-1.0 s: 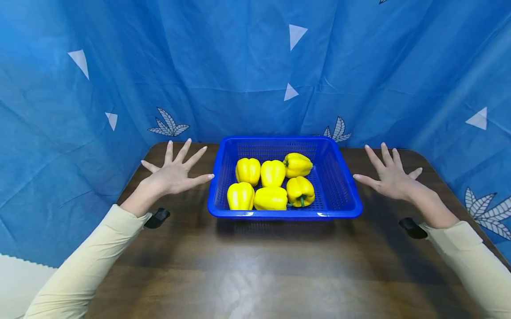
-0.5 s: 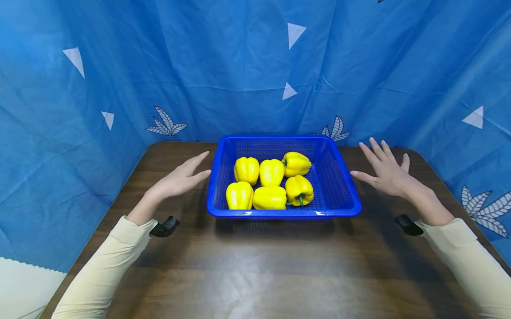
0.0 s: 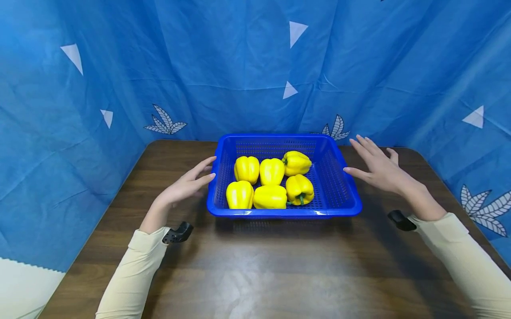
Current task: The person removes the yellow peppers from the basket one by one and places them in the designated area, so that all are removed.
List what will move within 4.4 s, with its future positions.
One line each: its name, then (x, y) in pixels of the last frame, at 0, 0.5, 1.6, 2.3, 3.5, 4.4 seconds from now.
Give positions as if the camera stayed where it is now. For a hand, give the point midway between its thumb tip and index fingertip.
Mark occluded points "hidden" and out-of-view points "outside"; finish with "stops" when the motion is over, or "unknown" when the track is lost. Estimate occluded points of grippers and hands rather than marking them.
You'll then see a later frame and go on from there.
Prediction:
right hand: (350, 154) (334, 156) (310, 184) (304, 191) (307, 194) (306, 186)

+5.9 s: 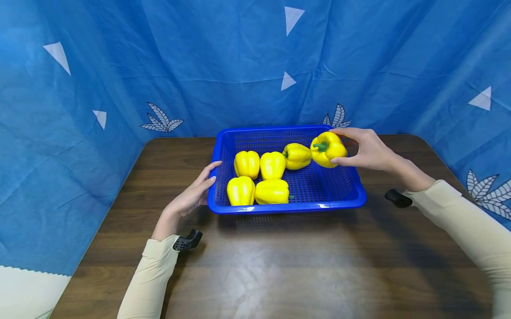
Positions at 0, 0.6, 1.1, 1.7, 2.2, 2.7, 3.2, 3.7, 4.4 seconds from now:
yellow bell pepper: (328, 150) (338, 142) (350, 137) (365, 134) (370, 140) (366, 148) (362, 155) stops
right hand: (332, 147) (343, 137) (358, 130) (373, 123) (379, 129) (375, 138) (368, 143) (364, 145) (363, 145)

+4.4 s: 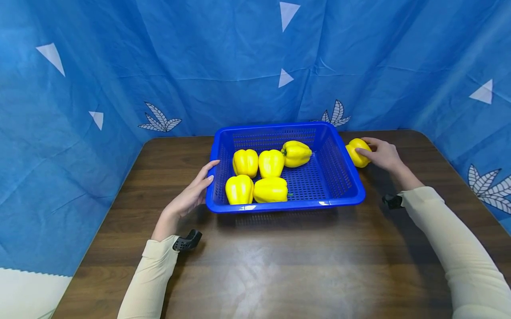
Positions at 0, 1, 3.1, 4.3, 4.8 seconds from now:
right hand: (362, 142) (359, 146) (355, 154) (374, 140) (368, 127)

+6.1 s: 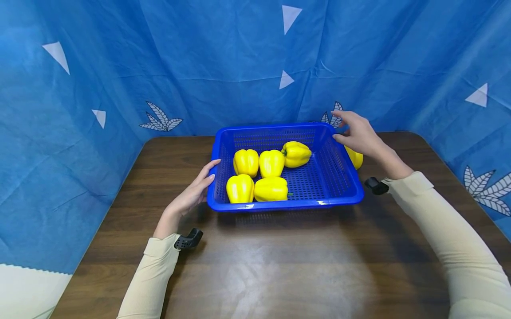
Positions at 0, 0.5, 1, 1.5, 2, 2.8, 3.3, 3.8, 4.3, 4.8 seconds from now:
right hand: (335, 122) (324, 122) (312, 125) (305, 131) (299, 140) (293, 147) (294, 151) stops

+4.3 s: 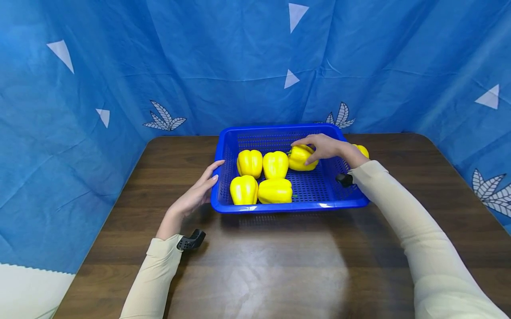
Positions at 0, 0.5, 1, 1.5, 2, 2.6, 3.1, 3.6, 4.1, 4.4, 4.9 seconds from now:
yellow bell pepper: (303, 158) (304, 155) (304, 150) (308, 144) (312, 140) (321, 136) (330, 132) (336, 129) (344, 126) (351, 126) (361, 128)
right hand: (299, 154) (300, 151) (302, 143) (308, 135) (313, 130) (324, 125) (334, 121) (342, 117) (350, 114) (359, 114) (370, 115)

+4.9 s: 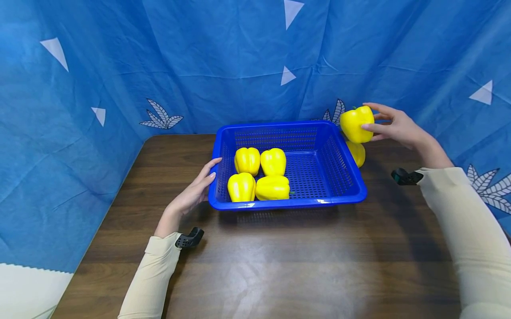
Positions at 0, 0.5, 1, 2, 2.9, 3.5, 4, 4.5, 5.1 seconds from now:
yellow bell pepper: (357, 125) (367, 130) (375, 135) (382, 148) (379, 154) stops
right hand: (366, 112) (376, 117) (384, 121) (391, 137) (386, 142) (389, 141) (391, 141) (387, 142) (386, 143)

